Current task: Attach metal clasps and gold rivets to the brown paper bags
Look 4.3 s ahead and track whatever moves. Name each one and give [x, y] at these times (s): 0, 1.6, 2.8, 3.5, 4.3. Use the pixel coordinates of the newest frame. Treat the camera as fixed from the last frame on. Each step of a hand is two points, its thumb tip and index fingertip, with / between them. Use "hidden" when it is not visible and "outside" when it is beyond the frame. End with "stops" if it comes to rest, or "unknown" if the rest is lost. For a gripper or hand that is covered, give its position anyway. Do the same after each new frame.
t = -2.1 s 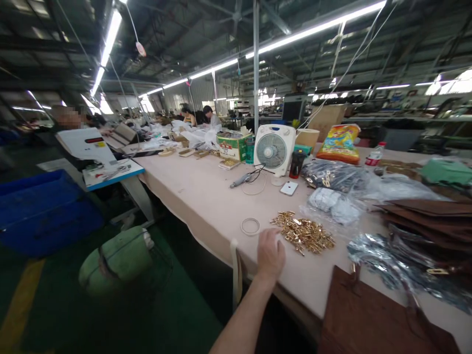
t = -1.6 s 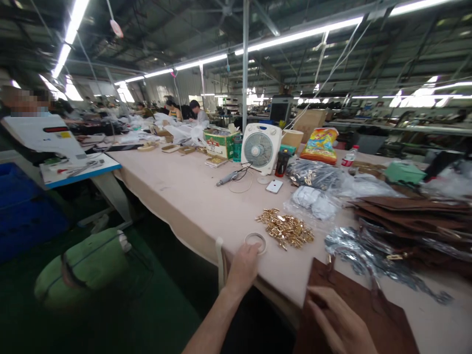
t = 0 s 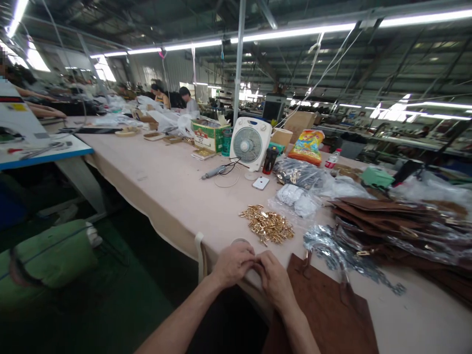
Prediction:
thin white tape roll: [241, 249] [216, 215] stops
left hand: [254, 260]/[258, 264] [267, 243]/[271, 245] [286, 251]/[294, 248] [285, 252]/[295, 252] [281, 255]/[286, 245]
right hand: [258, 266]/[252, 268] [300, 249]/[298, 250] [296, 252]/[293, 244] [288, 251]/[284, 250] [285, 256]/[281, 248]

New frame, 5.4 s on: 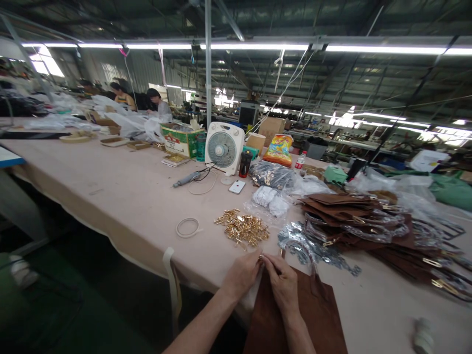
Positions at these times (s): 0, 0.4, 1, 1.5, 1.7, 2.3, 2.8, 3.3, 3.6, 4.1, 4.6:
brown bag with handle: [296, 315] [296, 315] [296, 315] [296, 315] [296, 315] [296, 315] [296, 315] [296, 315] [296, 315] [296, 315] [294, 328]
small gold clasp: [261, 258] [264, 261] [265, 256] [262, 257] [264, 258] [265, 258] [265, 261] [270, 262] [264, 261] [268, 259] [315, 283]
right hand: [265, 261]/[263, 256] [270, 259]/[266, 260] [269, 261]/[267, 257] [268, 264]/[265, 260] [269, 263]/[267, 261] [270, 264]/[266, 264] [271, 261]/[266, 261] [276, 258]/[266, 254] [269, 262]/[263, 253] [276, 263]/[275, 261] [319, 280]/[316, 278]

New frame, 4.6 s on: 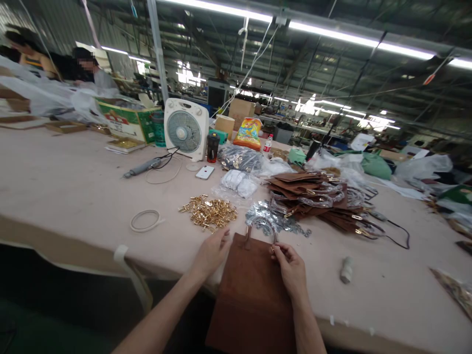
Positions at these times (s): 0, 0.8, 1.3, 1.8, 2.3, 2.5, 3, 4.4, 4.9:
left hand: [232, 241]/[233, 231] [250, 239]/[265, 245] [250, 240]/[263, 244] stops
right hand: [276, 248]/[275, 246] [279, 245]/[277, 244] [275, 245]/[274, 244] [272, 249]/[270, 244] [273, 249]/[268, 247] [272, 250]/[269, 246] [270, 251]/[268, 246] [271, 250]/[265, 243] [274, 253]/[264, 242]

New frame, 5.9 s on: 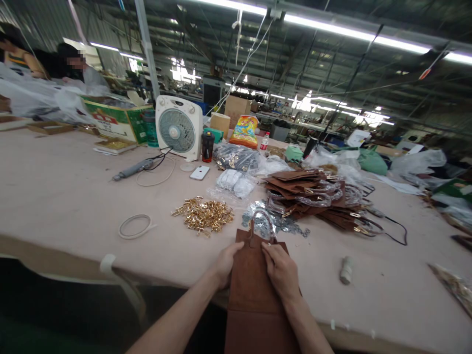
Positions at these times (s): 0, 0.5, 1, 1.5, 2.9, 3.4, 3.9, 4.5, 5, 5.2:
brown bag with handle: [260, 293] [260, 292] [259, 278] [257, 293] [255, 282] [257, 281] [258, 280] [256, 301] stops
oblong gold metal loop: hidden hidden hidden hidden hidden [207, 246] [214, 227] [243, 251] stops
left hand: [246, 244]/[257, 247] [245, 245]/[256, 246] [247, 258]/[245, 235] [239, 244]/[234, 245] [231, 244]/[236, 241] unknown
right hand: [267, 251]/[261, 245] [271, 268]/[257, 246] [265, 269]/[259, 251] [265, 267]/[262, 254] [209, 231]/[210, 227] [205, 238]/[202, 241] [205, 227]/[206, 221] [239, 253]/[237, 249] [241, 257]/[244, 245] [242, 256]/[244, 247]

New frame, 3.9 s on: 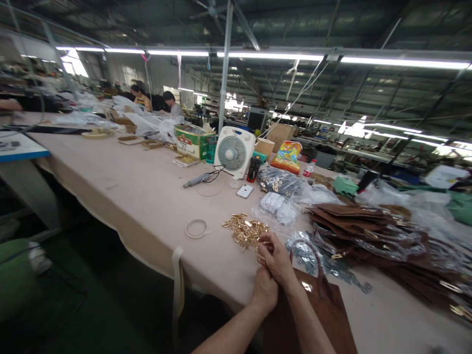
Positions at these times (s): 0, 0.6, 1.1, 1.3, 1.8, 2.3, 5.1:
brown bag with handle: [310, 320] [311, 341] [305, 334] [308, 338] [310, 340] [312, 337] [279, 276]
oblong gold metal loop: [267, 246] [298, 279] [293, 281] [293, 278] [304, 283] [300, 279] hidden
left hand: [278, 269]/[283, 263] [278, 259]/[281, 258] stops
right hand: [260, 244]/[259, 238] [294, 280]/[290, 275] [293, 286]/[294, 274] [294, 285]/[295, 276] [294, 284]/[293, 280] [291, 281]/[290, 276] [228, 231]/[227, 221]

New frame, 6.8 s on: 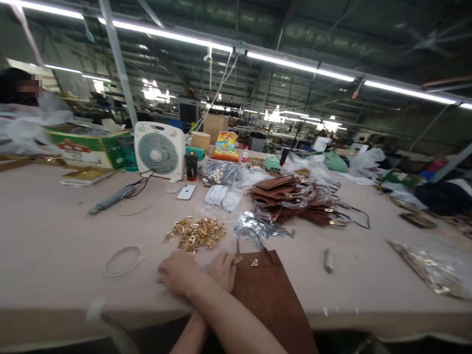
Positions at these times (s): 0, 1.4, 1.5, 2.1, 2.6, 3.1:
brown bag with handle: [265, 305] [262, 313] [262, 313] [261, 320] [260, 315] [257, 315]
right hand: [155, 280]/[161, 273] [226, 266]/[225, 253] [255, 259]/[255, 244] [293, 257]/[286, 252] [285, 261]/[281, 258] [271, 267]/[265, 263]

